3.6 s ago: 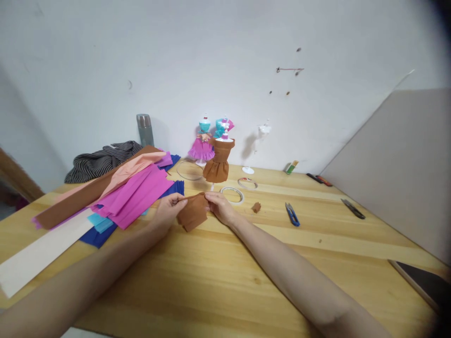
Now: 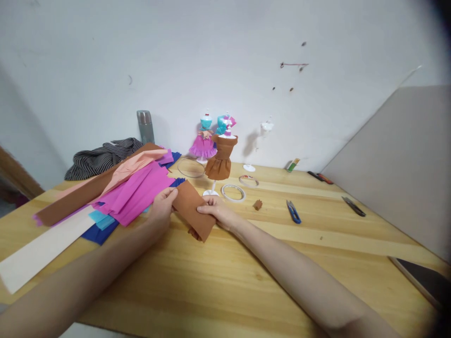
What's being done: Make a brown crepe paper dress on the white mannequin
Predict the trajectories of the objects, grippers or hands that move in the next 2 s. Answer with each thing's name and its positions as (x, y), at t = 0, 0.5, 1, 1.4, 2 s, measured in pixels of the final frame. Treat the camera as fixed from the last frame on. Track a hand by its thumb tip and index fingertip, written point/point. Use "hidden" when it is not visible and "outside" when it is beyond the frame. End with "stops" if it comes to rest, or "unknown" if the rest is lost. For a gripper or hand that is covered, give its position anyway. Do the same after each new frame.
brown crepe paper strip: (194, 210) (193, 211) (194, 210) (189, 209) (193, 197)
left hand: (181, 190)/(180, 194) (178, 191)/(176, 189) (179, 189)/(177, 189) (170, 183)/(166, 186) (185, 190)/(181, 192)
right hand: (197, 211)/(194, 209) (196, 211)/(196, 211) (202, 214)/(201, 211) (212, 226)/(204, 224) (205, 203)/(201, 191)

